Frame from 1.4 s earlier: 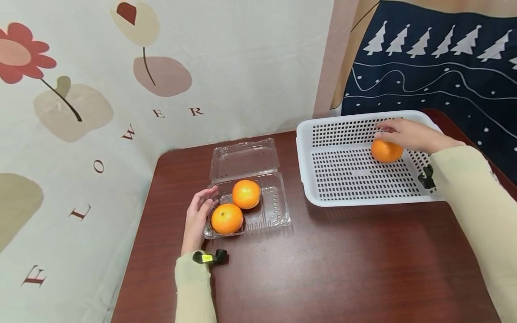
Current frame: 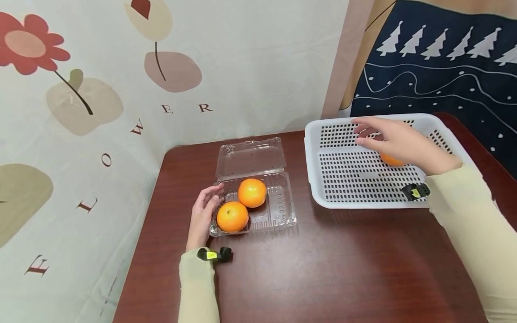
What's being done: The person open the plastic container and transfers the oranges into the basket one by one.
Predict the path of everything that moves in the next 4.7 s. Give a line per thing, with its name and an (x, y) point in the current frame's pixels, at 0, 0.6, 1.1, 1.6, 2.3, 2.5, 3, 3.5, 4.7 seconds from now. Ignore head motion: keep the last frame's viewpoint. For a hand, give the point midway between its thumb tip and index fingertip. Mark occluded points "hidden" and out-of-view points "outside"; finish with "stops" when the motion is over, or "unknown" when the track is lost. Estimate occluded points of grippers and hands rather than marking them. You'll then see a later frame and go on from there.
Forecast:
right hand: (348, 132) (335, 140) (326, 149) (322, 152) (311, 159) (309, 161) (302, 162) (285, 173) (252, 198)

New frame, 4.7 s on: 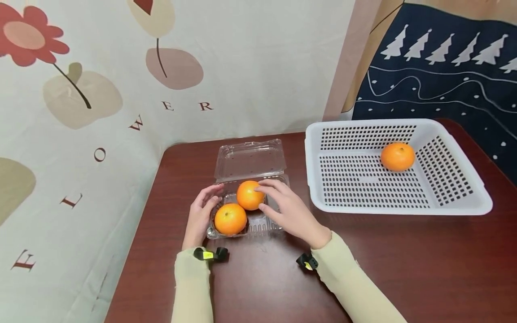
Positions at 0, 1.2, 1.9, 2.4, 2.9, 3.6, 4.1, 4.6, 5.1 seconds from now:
right hand: (250, 199) (245, 202) (242, 202) stops

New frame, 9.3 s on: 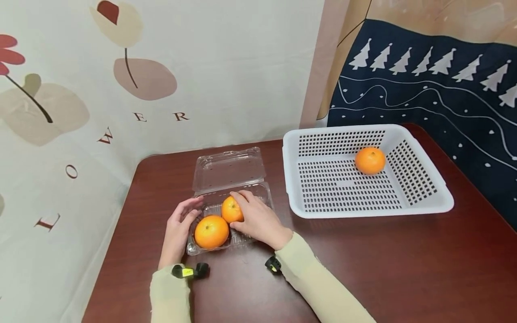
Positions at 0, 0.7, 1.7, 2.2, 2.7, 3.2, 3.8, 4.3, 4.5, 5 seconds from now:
orange: (234, 209) (234, 210) (235, 209) (235, 208) (233, 206) (234, 203) (234, 200) (236, 197) (236, 198) (239, 193)
right hand: (223, 208) (224, 211) (223, 211) (222, 210) (220, 210) (221, 207) (221, 204) (224, 201) (224, 200) (228, 196)

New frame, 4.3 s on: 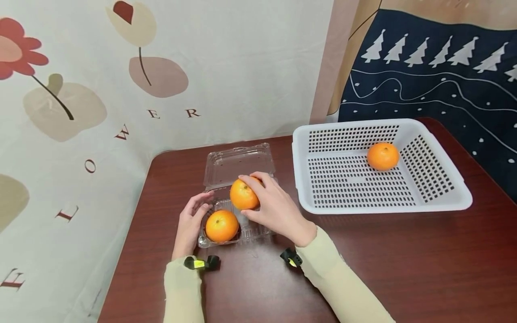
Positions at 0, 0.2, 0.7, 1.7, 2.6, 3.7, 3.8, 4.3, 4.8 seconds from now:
orange: (245, 193) (244, 193) (248, 188) (253, 185) (268, 179) (292, 169) (294, 168) (311, 161) (323, 158)
right hand: (233, 196) (233, 196) (237, 191) (242, 187) (256, 180) (281, 170) (284, 170) (301, 160) (312, 157)

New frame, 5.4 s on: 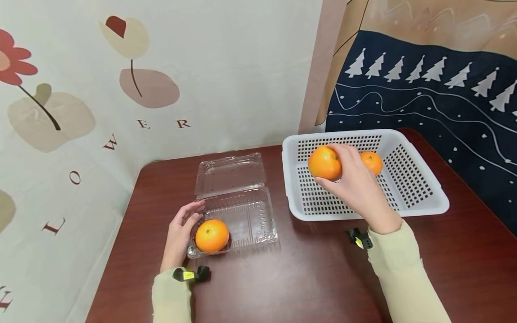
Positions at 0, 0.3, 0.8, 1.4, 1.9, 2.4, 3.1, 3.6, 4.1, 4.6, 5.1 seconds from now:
orange: (326, 163) (328, 163) (331, 160) (331, 161) (331, 155) (333, 151) (337, 156) (341, 157) (344, 164) (345, 168) (348, 174)
right hand: (316, 164) (318, 163) (320, 161) (321, 165) (320, 157) (320, 155) (326, 158) (329, 159) (333, 168) (335, 171) (339, 176)

